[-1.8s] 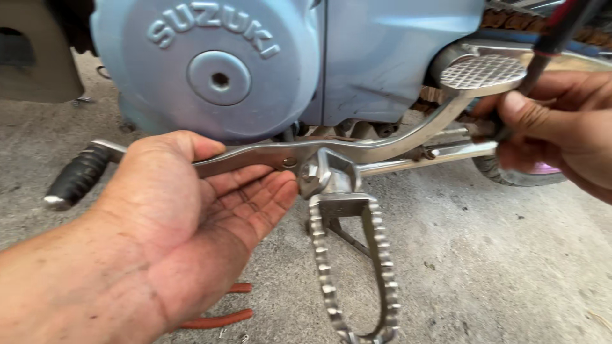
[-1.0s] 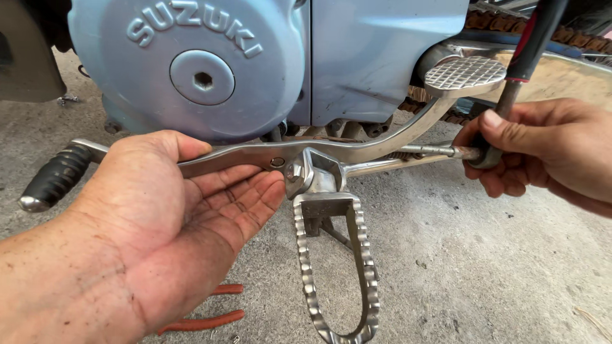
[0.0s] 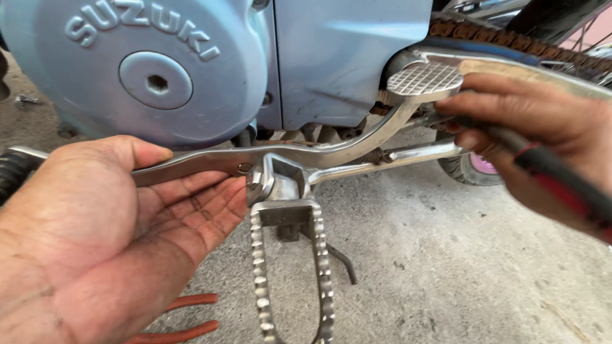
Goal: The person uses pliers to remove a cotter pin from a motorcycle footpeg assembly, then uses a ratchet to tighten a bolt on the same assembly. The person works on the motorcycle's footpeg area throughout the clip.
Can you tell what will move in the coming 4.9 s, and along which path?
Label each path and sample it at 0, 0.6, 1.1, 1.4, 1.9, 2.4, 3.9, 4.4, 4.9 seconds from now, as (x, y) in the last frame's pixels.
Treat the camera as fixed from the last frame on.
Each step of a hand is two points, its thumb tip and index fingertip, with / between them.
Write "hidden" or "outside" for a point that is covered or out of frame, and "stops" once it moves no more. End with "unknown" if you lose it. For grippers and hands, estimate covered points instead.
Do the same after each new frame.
ratchet wrench with red and black handle: (518, 146) (519, 154) (489, 78) (512, 130) (499, 153) (521, 131) (474, 76) (505, 153) (498, 92)
left hand: (157, 161)/(210, 167) (153, 158)/(214, 172) (159, 158)/(218, 175) (160, 157)/(211, 169) (159, 156)/(208, 159) (154, 157)/(210, 164) (163, 157)/(211, 157) (158, 152)/(215, 158) (157, 143)/(214, 163)
right hand: (463, 142)/(447, 119) (463, 141)/(448, 124) (467, 138)/(454, 146) (468, 147)/(443, 131) (451, 150)/(436, 121) (467, 127)/(447, 114) (453, 116)/(431, 135) (458, 157)/(443, 130) (461, 114)/(447, 102)

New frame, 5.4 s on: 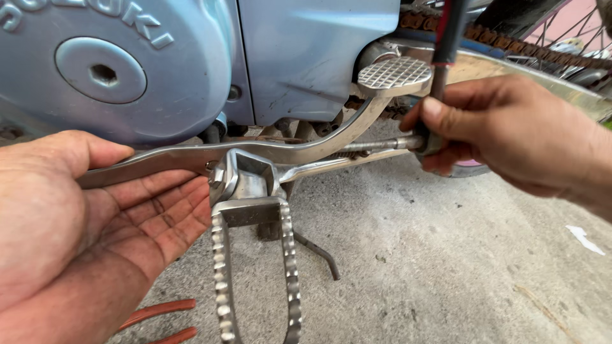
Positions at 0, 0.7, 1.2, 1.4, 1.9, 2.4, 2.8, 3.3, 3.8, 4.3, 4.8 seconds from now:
ratchet wrench with red and black handle: (440, 75) (456, 70) (439, 71) (489, 111) (454, 69) (448, 83) (485, 99) (488, 112) (484, 77) (454, 66) (494, 103)
left hand: (116, 144)/(186, 157) (122, 139)/(190, 157) (150, 150)/(190, 161) (134, 138)/(185, 159) (134, 146)/(191, 169) (137, 150)/(190, 171) (137, 146)/(193, 166) (143, 145)/(194, 171) (144, 137)/(196, 161) (140, 143)/(189, 165) (146, 144)/(197, 167)
right hand: (432, 118)/(418, 129) (432, 116)/(416, 118) (427, 108)/(411, 123) (437, 109)/(424, 101) (433, 109)/(417, 112) (432, 113)/(415, 131) (445, 124)/(426, 110) (445, 125)/(433, 109) (448, 109)/(434, 108) (439, 109)/(421, 114) (442, 124)/(438, 92)

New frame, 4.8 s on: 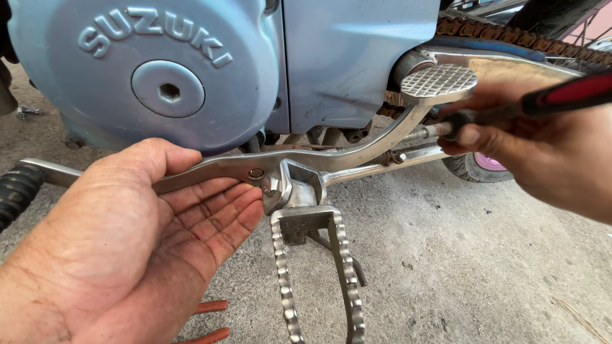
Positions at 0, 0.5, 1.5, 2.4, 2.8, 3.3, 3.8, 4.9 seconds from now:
ratchet wrench with red and black handle: (516, 108) (512, 106) (517, 108) (502, 96) (516, 107) (487, 72) (508, 100) (473, 122)
left hand: (183, 153)/(227, 174) (192, 150)/(239, 168) (188, 161)/(233, 178) (186, 160)/(226, 178) (178, 156)/(223, 171) (200, 148)/(249, 165) (213, 297)/(224, 293) outside
right hand: (462, 129)/(457, 98) (470, 118)/(466, 119) (465, 125)/(454, 110) (469, 130)/(448, 125) (466, 117)/(459, 104) (471, 115)/(453, 125) (457, 126)/(438, 120) (446, 136)/(440, 129)

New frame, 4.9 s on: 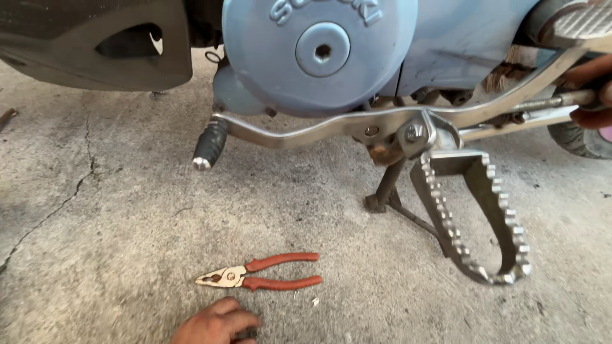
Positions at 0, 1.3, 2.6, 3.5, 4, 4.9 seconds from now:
ratchet wrench with red and black handle: (588, 97) outside outside outside outside outside
left hand: (254, 342)/(258, 326) (335, 147)/(342, 148) (316, 149)/(325, 161) (322, 149)/(331, 160) stops
right hand: (550, 113)/(540, 106) (566, 119)/(553, 98) (602, 92)/(566, 86) (608, 93)/(581, 86) (590, 98)/(555, 90) (597, 86)/(567, 94)

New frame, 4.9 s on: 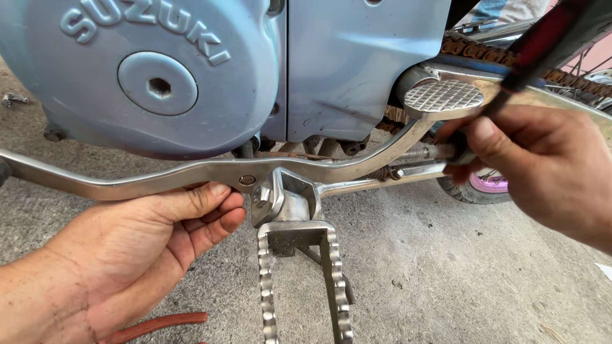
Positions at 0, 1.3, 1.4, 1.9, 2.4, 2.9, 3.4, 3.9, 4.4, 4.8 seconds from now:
ratchet wrench with red and black handle: (503, 96) (522, 144) (521, 146) (501, 99) (525, 149) (528, 129) (526, 126) (493, 88) (521, 120) (485, 82)
left hand: (209, 184)/(226, 197) (215, 180)/(231, 188) (213, 183)/(231, 194) (216, 188)/(228, 191) (225, 180)/(241, 183) (225, 181)/(242, 188) (225, 179)/(241, 186) (223, 184)/(236, 190) (215, 182)/(232, 188) (214, 183)/(232, 191)
right hand: (470, 134)/(451, 138) (465, 154)/(452, 123) (477, 157)/(453, 126) (478, 134)/(457, 147) (466, 157)/(446, 135) (499, 141)/(460, 139) (500, 145)/(455, 142) (482, 106)/(449, 156) (473, 138)/(442, 129) (477, 111)/(444, 152)

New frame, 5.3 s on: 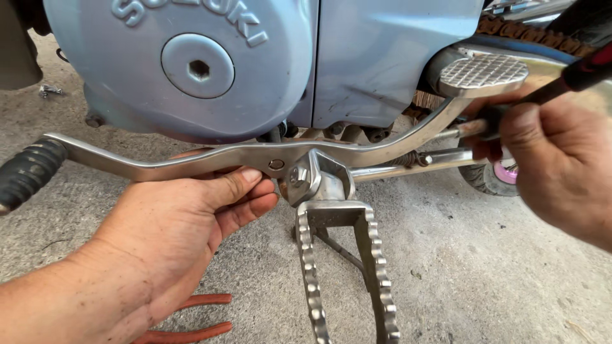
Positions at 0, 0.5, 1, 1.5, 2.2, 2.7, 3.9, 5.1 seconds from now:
ratchet wrench with red and black handle: (553, 89) (530, 94) (541, 84) (568, 140) (565, 134) (522, 66) (545, 103) (539, 116)
left hand: (247, 169)/(260, 176) (248, 175)/(258, 180) (254, 176)/(263, 174) (255, 166)/(265, 171) (246, 172)/(256, 175) (251, 169)/(260, 169) (247, 167)/(256, 163) (238, 171)/(253, 176)
right hand: (504, 109)/(477, 126) (510, 123)/(475, 149) (524, 113)/(485, 146) (511, 141)/(490, 108) (511, 150)/(489, 121) (511, 109)/(482, 146) (494, 127)/(467, 132) (490, 140)/(464, 121)

